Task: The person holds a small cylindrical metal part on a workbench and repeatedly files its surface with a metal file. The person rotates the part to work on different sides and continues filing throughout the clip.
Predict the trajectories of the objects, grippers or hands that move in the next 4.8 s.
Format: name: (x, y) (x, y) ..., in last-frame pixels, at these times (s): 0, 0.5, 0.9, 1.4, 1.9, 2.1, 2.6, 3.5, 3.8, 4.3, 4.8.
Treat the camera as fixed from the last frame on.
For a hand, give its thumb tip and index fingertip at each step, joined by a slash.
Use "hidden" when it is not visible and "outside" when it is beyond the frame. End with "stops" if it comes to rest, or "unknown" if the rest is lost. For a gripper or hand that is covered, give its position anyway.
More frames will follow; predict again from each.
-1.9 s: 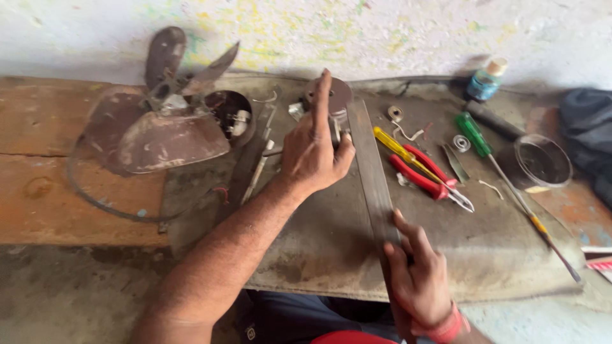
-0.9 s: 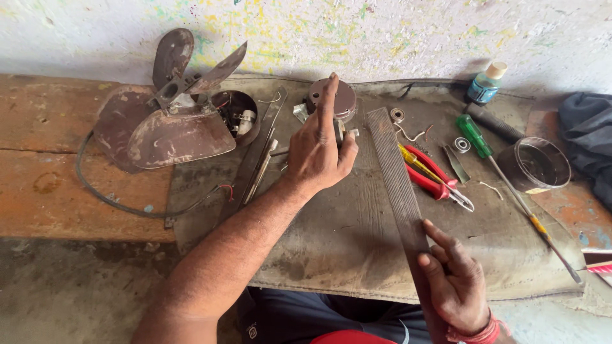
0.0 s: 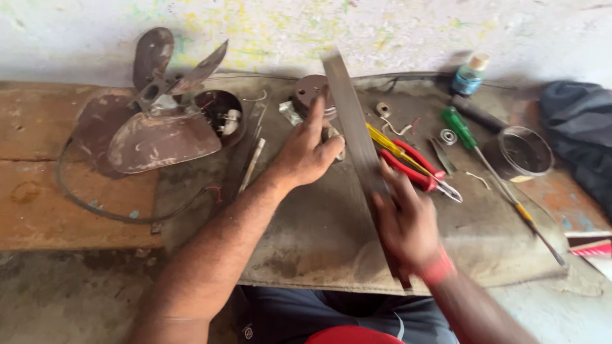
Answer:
long flat metal file: (367, 167) (376, 182) (407, 163) (400, 221) (373, 171) (366, 151) (352, 136) (392, 171) (387, 171) stops
cylindrical metal rotor with shaft: (327, 142) (336, 138) (332, 138) (328, 138) (334, 145) (334, 144) (327, 146) (329, 155) stops
left hand: (339, 140)/(323, 85) (348, 139)/(340, 86) (350, 136)/(343, 93) (341, 140)/(324, 83) (349, 147)/(332, 87) (345, 144)/(325, 80) (343, 144)/(321, 80) (344, 157)/(342, 129) (345, 166)/(337, 148) (346, 160)/(339, 150) (339, 173)/(339, 140)
right hand: (382, 200)/(386, 168) (383, 202)/(389, 173) (415, 167)/(411, 145) (414, 256)/(416, 223) (381, 190)/(385, 164) (374, 175)/(380, 147) (364, 165)/(369, 136) (397, 177)/(399, 155) (395, 177)/(395, 155) (394, 175)/(394, 155) (392, 172)/(392, 151)

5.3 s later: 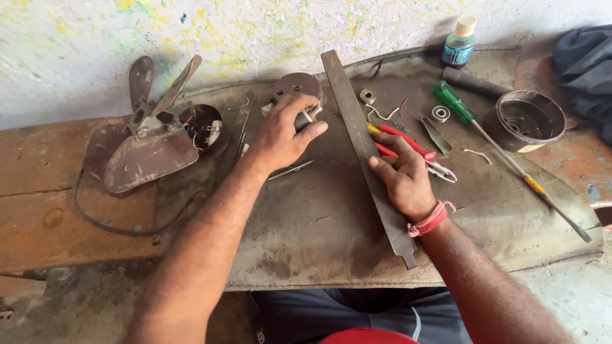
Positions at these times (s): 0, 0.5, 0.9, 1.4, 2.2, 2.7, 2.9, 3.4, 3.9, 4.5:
long flat metal file: (368, 158) (367, 159) (367, 159) (368, 160) (376, 189) (362, 177) (346, 141) (357, 138) (393, 166) (367, 179)
cylindrical metal rotor with shaft: (301, 121) (295, 119) (309, 139) (306, 129) (305, 132) (308, 134) (310, 132) (319, 133) (309, 131) (310, 135)
left hand: (325, 127)/(315, 104) (306, 112)/(302, 112) (324, 138)/(314, 114) (319, 126)/(309, 112) (314, 116)/(315, 117) (316, 116)/(323, 119) (323, 125)/(323, 125) (337, 131)/(329, 114) (323, 111)/(315, 110) (319, 119)/(319, 122)
right hand: (373, 161)/(374, 137) (373, 174)/(372, 146) (371, 171)/(371, 142) (372, 173)/(372, 142) (389, 212)/(385, 180) (373, 200)/(372, 164) (360, 164)/(362, 136) (363, 147)/(369, 122) (412, 196)/(413, 160) (384, 202)/(381, 170)

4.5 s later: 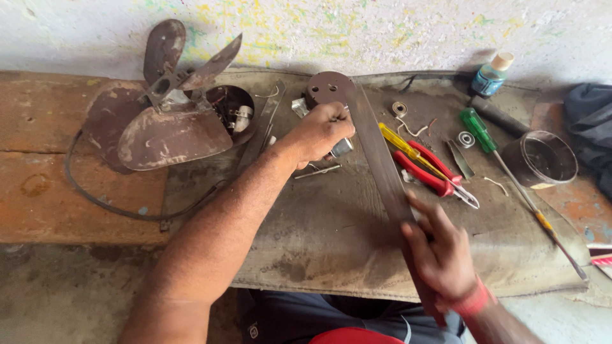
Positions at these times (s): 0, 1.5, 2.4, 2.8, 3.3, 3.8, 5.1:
long flat metal file: (394, 199) (415, 224) (392, 148) (426, 204) (415, 229) (400, 216) (407, 175)
cylindrical metal rotor with shaft: (338, 143) (343, 135) (356, 144) (345, 136) (343, 143) (342, 146) (345, 152)
left hand: (351, 130)/(348, 132) (359, 129)/(347, 123) (373, 150)/(369, 131) (362, 130)/(348, 117) (357, 133)/(345, 132) (354, 138)/(347, 134) (359, 157)/(357, 141)
right hand: (409, 224)/(411, 192) (429, 254)/(432, 222) (391, 128)/(393, 116) (434, 223)/(439, 192) (424, 255)/(429, 225) (409, 235)/(413, 204) (416, 182)/(415, 160)

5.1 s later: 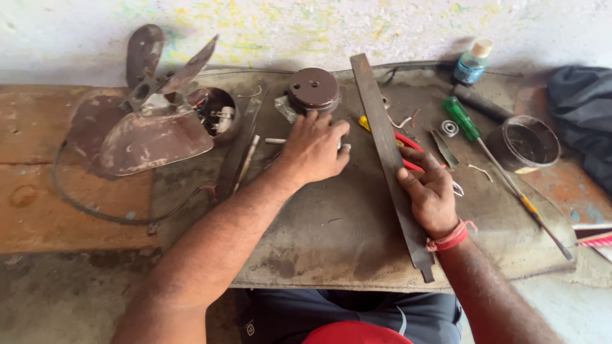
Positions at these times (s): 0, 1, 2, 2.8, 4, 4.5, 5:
long flat metal file: (392, 165) (395, 164) (393, 167) (391, 167) (367, 158) (370, 161) (404, 186)
cylindrical metal rotor with shaft: (329, 146) (327, 139) (323, 137) (325, 140) (329, 139) (330, 134) (326, 123)
left hand: (344, 150)/(340, 134) (350, 162)/(342, 131) (337, 145)/(338, 125) (342, 149)/(335, 129) (339, 128)/(337, 133) (346, 133)/(338, 120) (342, 117)/(333, 96)
right hand: (401, 171)/(400, 150) (402, 170)/(400, 149) (400, 171)/(399, 151) (399, 172)/(398, 151) (380, 180)/(384, 152) (378, 164)/(387, 142) (415, 208)/(421, 178)

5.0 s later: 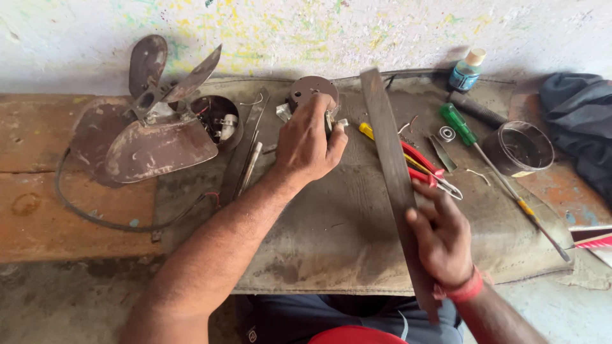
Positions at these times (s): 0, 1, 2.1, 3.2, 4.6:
long flat metal file: (401, 193) (390, 228) (399, 232) (408, 165) (376, 150)
cylindrical metal rotor with shaft: (324, 130) (333, 136) (326, 137) (334, 133) (338, 143)
left hand: (340, 125)/(332, 104) (348, 135)/(337, 102) (342, 133)/(326, 98) (353, 131)/(345, 90) (361, 143)/(367, 106)
right hand: (412, 214)/(417, 185) (395, 242)/(398, 216) (409, 248)/(411, 220) (420, 180)/(419, 158) (375, 131)/(373, 119)

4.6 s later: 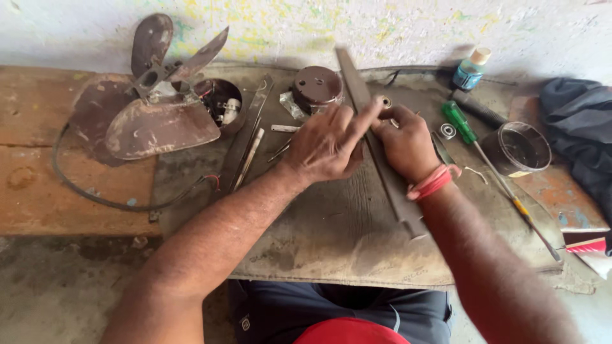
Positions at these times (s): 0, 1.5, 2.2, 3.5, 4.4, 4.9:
long flat metal file: (379, 143) (392, 216) (404, 172) (396, 176) (394, 175) (396, 206)
cylindrical metal rotor with shaft: (342, 135) (344, 130) (336, 143) (328, 139) (329, 127) (331, 131)
left hand: (365, 136)/(374, 98) (358, 136)/(349, 70) (356, 151)/(349, 132) (340, 158)/(342, 132) (346, 129)/(343, 124) (339, 120)/(342, 123)
right hand: (379, 125)/(377, 113) (401, 234)/(404, 213) (413, 179)/(411, 158) (404, 183)/(403, 163) (399, 190)/(401, 164) (406, 231)/(406, 205)

